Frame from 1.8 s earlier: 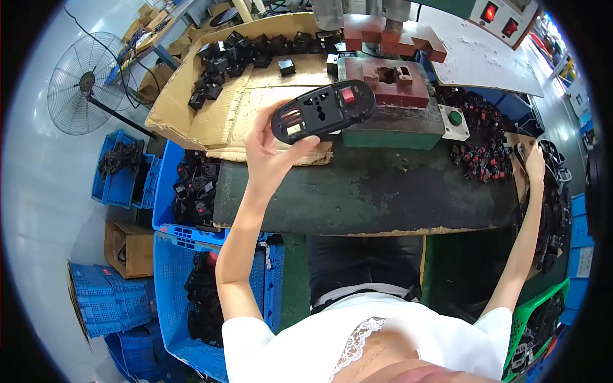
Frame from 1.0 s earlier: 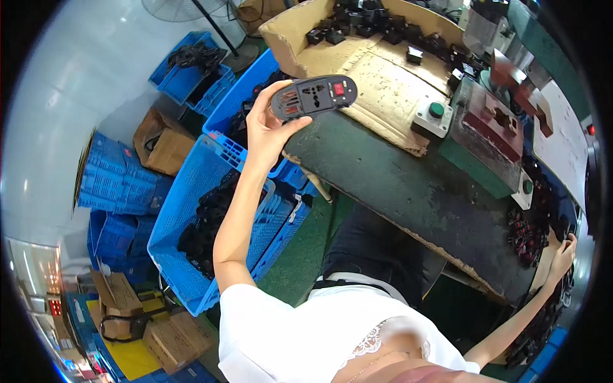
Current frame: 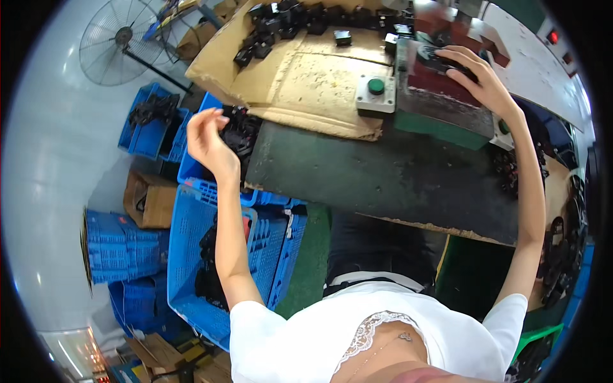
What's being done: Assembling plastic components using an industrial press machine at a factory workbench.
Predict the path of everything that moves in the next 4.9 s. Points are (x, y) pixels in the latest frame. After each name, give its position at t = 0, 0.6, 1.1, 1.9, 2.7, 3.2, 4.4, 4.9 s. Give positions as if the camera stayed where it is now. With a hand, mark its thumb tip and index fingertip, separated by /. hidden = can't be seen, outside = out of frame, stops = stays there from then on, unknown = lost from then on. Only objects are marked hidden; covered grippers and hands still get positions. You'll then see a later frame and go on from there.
small black socket module: (343, 38) (335, 38) (332, 33) (331, 57) (447, 54) (444, 51) (445, 54) (446, 56)
left hand: (211, 117)/(213, 112) (333, 46)/(330, 25) (335, 40)/(321, 23) (328, 63)/(326, 47) (445, 50)/(434, 35) (441, 56)/(427, 31) (430, 59)/(438, 44) (434, 63)/(440, 50)
right hand: (453, 74)/(440, 53) (509, 97)/(508, 88) (541, 118)/(539, 114) (514, 144)/(516, 131) (513, 129)/(512, 119) (513, 127)/(512, 117) (509, 131)/(509, 118) (514, 127)/(518, 102)

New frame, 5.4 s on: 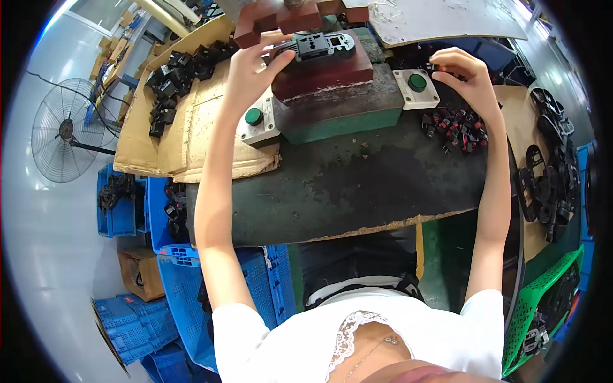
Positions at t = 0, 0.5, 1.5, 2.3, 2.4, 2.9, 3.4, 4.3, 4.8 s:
black oval plastic housing: (314, 47) (314, 47) (314, 47) (314, 47) (314, 47) (314, 47) (314, 47) (311, 61) (260, 103)
small black socket module: (311, 45) (311, 45) (311, 45) (311, 45) (311, 45) (311, 45) (311, 45) (307, 61) (252, 105)
small red rocker switch: (439, 68) (360, 26) (339, 42) (339, 42) (339, 42) (339, 42) (339, 42) (334, 54) (280, 85)
left hand: (292, 55)/(289, 42) (263, 116)/(257, 114) (264, 120)/(259, 112) (267, 117)/(260, 115) (264, 117)/(259, 112) (251, 112)/(247, 94) (270, 81)/(263, 54) (305, 86)/(288, 44) (255, 137)/(236, 94)
right hand: (438, 75)/(432, 60) (369, 37)/(362, 20) (399, 47)/(391, 38) (431, 94)/(425, 83) (432, 97)/(424, 83) (529, 126)/(538, 109) (542, 110)/(543, 107) (545, 132)/(550, 123) (539, 93)/(542, 85)

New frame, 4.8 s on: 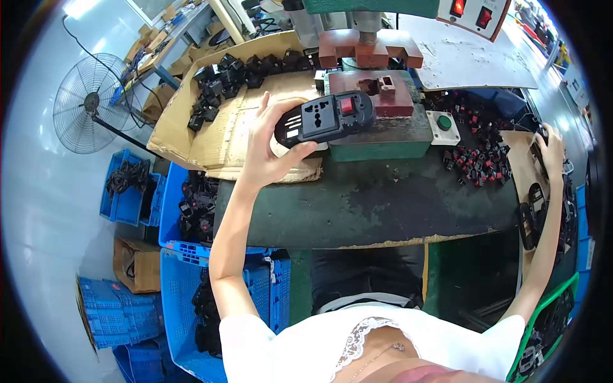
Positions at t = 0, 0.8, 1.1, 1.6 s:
black oval plastic housing: (324, 117) (279, 124) (246, 134) (166, 195)
small black socket module: (319, 117) (275, 124) (244, 135) (164, 197)
small red rocker switch: (347, 105) (301, 110) (265, 122) (167, 182)
black oval plastic housing: (541, 139) (399, 93) (385, 111) (380, 100)
left hand: (313, 145)/(303, 105) (279, 148)/(258, 111) (248, 156)/(225, 126) (180, 207)/(150, 198)
right hand: (541, 135)/(545, 128) (403, 124)/(378, 108) (376, 127)/(373, 98) (375, 146)/(372, 142)

